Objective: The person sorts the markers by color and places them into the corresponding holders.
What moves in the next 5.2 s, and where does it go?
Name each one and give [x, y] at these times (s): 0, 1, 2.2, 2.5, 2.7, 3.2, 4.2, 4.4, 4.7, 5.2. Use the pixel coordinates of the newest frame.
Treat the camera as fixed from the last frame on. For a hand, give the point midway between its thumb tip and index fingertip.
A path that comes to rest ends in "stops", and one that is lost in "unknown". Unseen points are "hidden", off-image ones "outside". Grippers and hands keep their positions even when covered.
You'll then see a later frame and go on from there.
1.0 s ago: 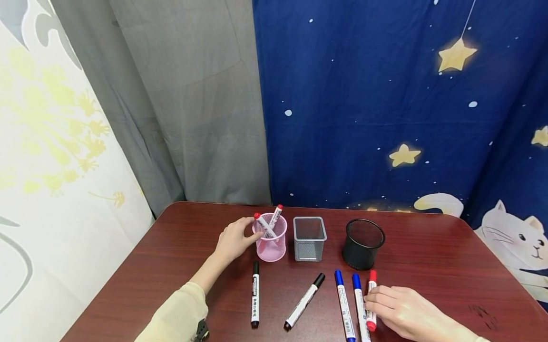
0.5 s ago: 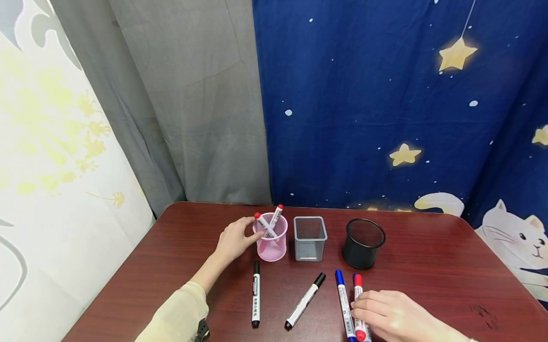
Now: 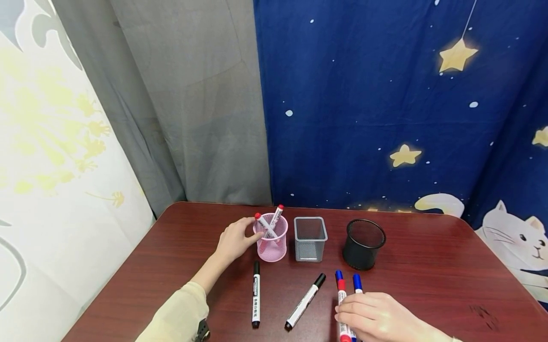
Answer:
red-capped marker: [343, 312] [327, 310] [315, 283] [315, 275] [315, 268] [310, 256] [299, 233] [297, 228] [295, 220] [290, 213]
right hand: [337, 324] [322, 316] [308, 282] [308, 274] [309, 264] [304, 249] [293, 224] [291, 219] [289, 212] [283, 204]

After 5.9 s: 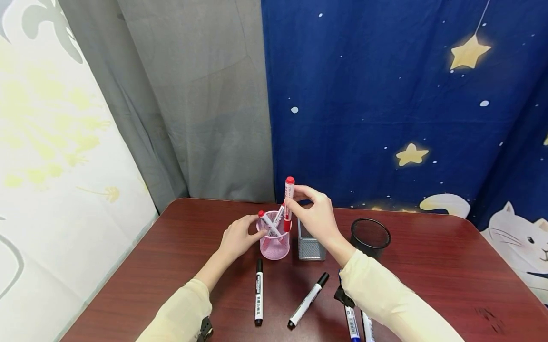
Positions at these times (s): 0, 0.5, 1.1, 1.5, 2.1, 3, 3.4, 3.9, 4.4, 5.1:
red-capped marker: [289, 204] [285, 200] [281, 198] [280, 201] [278, 238] stops
right hand: [282, 195] [277, 190] [274, 188] [273, 193] [282, 192] [306, 202] [321, 211] [328, 228] [326, 233] [322, 233]

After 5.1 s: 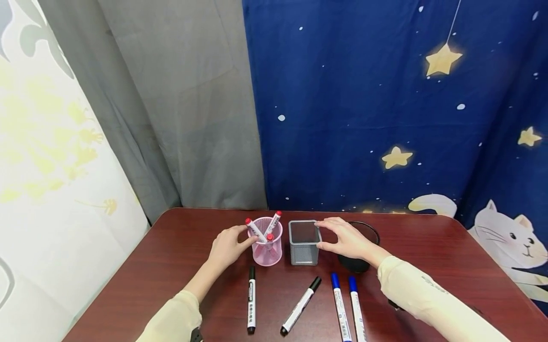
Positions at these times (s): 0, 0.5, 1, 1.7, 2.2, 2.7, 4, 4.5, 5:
blue-capped marker: [341, 310] [341, 310] [341, 310] [341, 310] [341, 310] [341, 308] [334, 324] [337, 332] [331, 315]
left hand: [248, 233] [241, 239] [279, 260] [318, 319] [333, 329] [342, 334] [337, 341] [342, 340] [333, 320]

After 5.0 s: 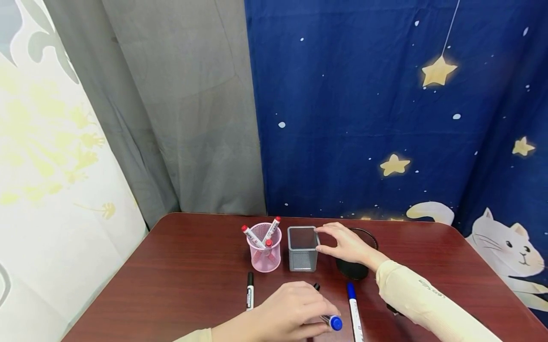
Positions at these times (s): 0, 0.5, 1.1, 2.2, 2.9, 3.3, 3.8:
blue-capped marker: [330, 320] [314, 276] [297, 237] [295, 219] [297, 217] [297, 228] [294, 250]
left hand: [332, 325] [314, 278] [296, 229] [294, 207] [295, 205] [297, 214] [295, 214]

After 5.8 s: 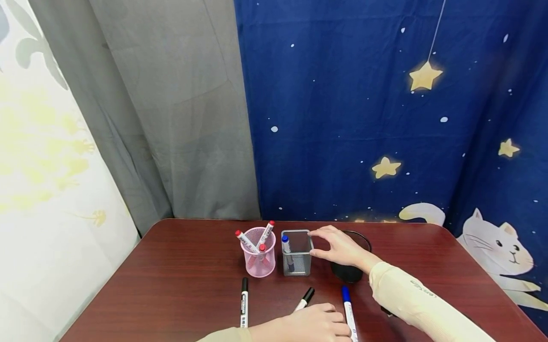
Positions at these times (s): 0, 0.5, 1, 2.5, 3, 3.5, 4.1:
blue-capped marker: [351, 323] [351, 323] [351, 322] hidden hidden [345, 333] hidden

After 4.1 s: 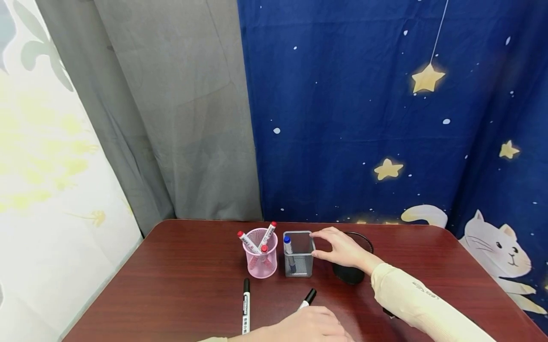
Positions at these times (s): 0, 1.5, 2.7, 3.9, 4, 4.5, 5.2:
blue-capped marker: hidden [315, 270] [301, 230] [302, 247] stops
left hand: outside [316, 260] [299, 216] [295, 211] [294, 211] [283, 239] [276, 289]

